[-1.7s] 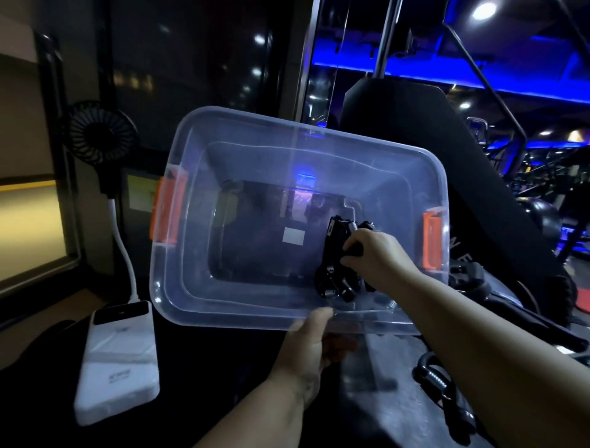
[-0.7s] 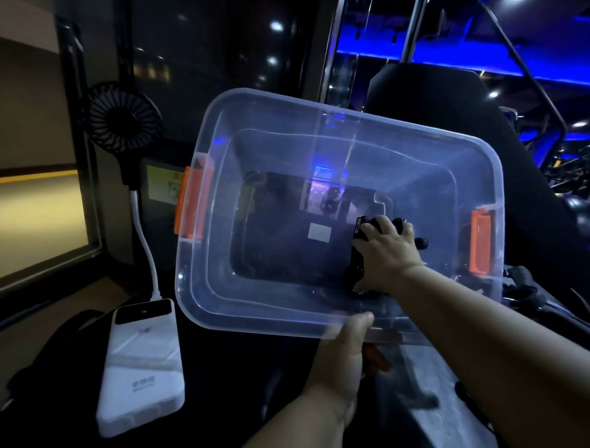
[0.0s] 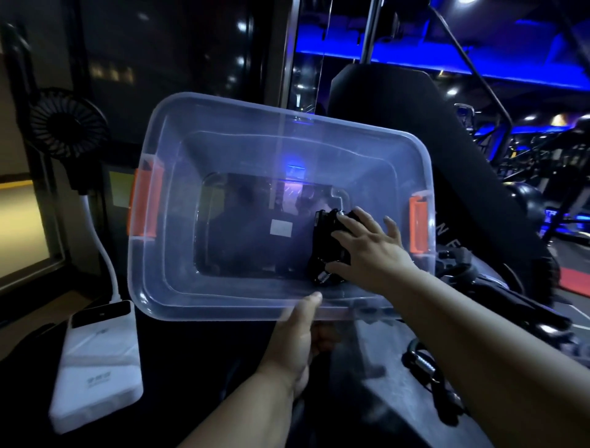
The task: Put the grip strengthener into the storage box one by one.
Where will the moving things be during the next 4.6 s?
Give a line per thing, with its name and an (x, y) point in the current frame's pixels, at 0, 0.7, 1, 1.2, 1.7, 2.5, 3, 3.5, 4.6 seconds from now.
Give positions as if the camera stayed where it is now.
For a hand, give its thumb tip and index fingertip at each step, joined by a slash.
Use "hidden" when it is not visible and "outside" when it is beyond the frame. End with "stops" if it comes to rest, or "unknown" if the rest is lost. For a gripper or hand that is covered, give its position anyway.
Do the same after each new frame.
black grip strengthener: (435, 381) (435, 381) (444, 364) (445, 361) (441, 352) (465, 347) (458, 339) (453, 342) (326, 244)
right hand: (324, 262)/(331, 230) (445, 324)/(449, 312) (419, 359)/(438, 341) (417, 368)/(435, 331) (425, 355)/(439, 315) (490, 307)/(474, 288) (432, 336)/(456, 292) (442, 343)/(449, 279) (318, 246)/(322, 203)

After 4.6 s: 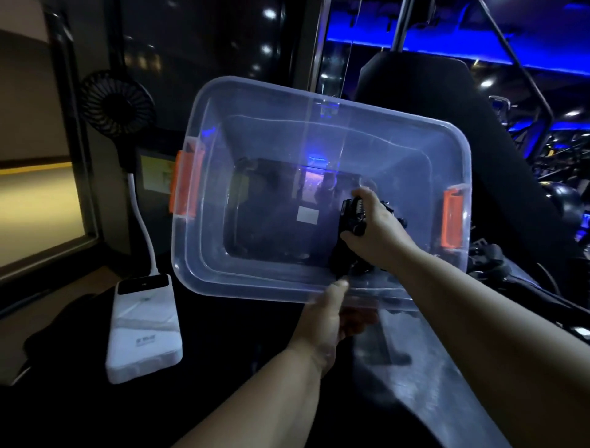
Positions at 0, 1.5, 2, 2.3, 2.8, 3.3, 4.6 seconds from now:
black grip strengthener: hidden hidden hidden hidden (527, 299) (543, 312) (560, 320)
left hand: (350, 277)/(367, 288) (347, 275)/(356, 284) (344, 275)/(352, 287) (345, 276)/(359, 290) (346, 277)/(353, 291) (346, 280)/(358, 295) (346, 279)/(368, 301)
right hand: (344, 231)/(350, 189) (353, 228)/(367, 184) (466, 264)/(484, 238) (481, 267)/(489, 259) (499, 283)/(525, 266) (525, 305)/(555, 290) (532, 307)/(554, 308)

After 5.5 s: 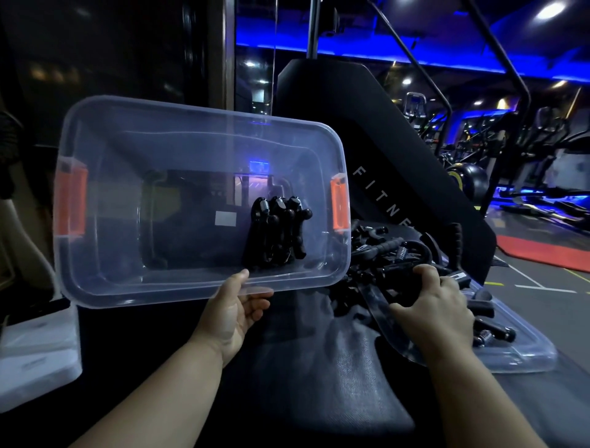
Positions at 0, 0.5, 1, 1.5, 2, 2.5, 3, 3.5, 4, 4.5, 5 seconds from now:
black grip strengthener: (415, 285) (406, 271) (377, 287) (384, 288) (383, 289) (399, 282) (377, 286) (386, 293) (381, 305) (367, 295) (340, 240)
right hand: (391, 302)/(417, 269) (383, 289)/(411, 268) (367, 295)/(377, 265) (367, 286)/(377, 258) (374, 292)/(386, 253) (395, 291)/(410, 265) (378, 304)/(379, 267) (380, 290)/(399, 285) (373, 277)/(392, 253) (361, 305)/(372, 253) (340, 255)/(357, 182)

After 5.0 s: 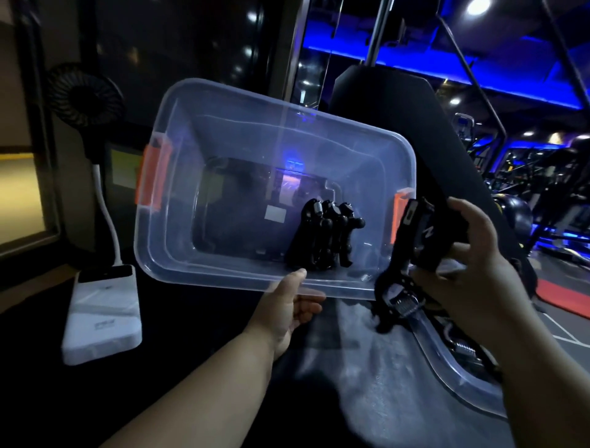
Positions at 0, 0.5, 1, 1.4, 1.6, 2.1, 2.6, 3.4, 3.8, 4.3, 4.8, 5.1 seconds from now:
black grip strengthener: (415, 259) (312, 226) (299, 229) (295, 230) (295, 230) (292, 232) (291, 231) (294, 235) stops
black grip strengthener: hidden hidden hidden hidden hidden hidden hidden (495, 354) (495, 354) (499, 363) (490, 355) (474, 350)
left hand: (307, 271)/(312, 280) (305, 260)/(322, 274) (289, 249)/(318, 273) (293, 257)/(318, 281) (298, 259)/(314, 280) (299, 266)/(305, 280) (299, 270)/(304, 279) (294, 266)/(295, 279) (298, 274)/(295, 285) stops
right hand: (411, 273)/(447, 202) (308, 251)/(329, 191) (296, 247)/(305, 196) (286, 247)/(301, 200) (284, 247)/(297, 195) (284, 253)/(294, 202) (282, 256)/(295, 206) (395, 294)/(402, 279) (439, 333)/(454, 322) (446, 338)/(468, 327) (439, 334)/(466, 326) (426, 342)/(454, 311)

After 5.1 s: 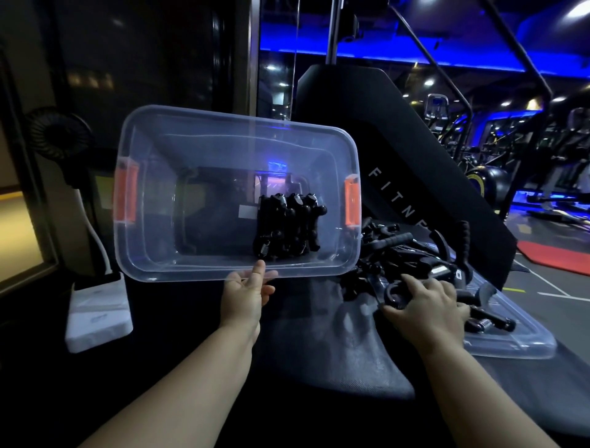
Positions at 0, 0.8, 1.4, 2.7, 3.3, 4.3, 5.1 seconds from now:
black grip strengthener: (410, 297) (374, 307) (382, 284) (307, 223) (242, 220) (241, 215) (241, 215)
left hand: (260, 259)/(260, 269) (259, 259)/(259, 268) (258, 258)/(259, 268) (248, 256)/(256, 267) (248, 257)/(254, 264) (245, 254)/(254, 265) (252, 254)/(262, 262)
right hand: (381, 300)/(404, 271) (357, 317)/(367, 292) (381, 281)/(382, 264) (321, 230)/(329, 178) (253, 219)/(254, 182) (254, 212)/(268, 180) (345, 248)/(346, 235)

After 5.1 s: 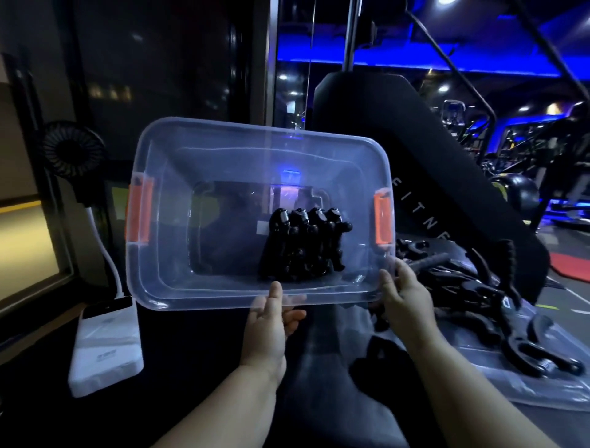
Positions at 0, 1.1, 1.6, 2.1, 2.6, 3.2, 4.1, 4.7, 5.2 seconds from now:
clear plastic storage box with orange latches: (262, 215) (243, 201) (240, 204) stops
left hand: (277, 281)/(288, 289) (260, 256)/(261, 261) (266, 259)/(271, 275) stops
right hand: (380, 272)/(380, 258) (345, 255)/(350, 239) (347, 249)/(351, 243) (386, 245)/(394, 242) (388, 299)/(390, 271) (428, 364)/(433, 315) (457, 330)/(469, 306) (377, 310)/(383, 286) (345, 298)/(356, 272)

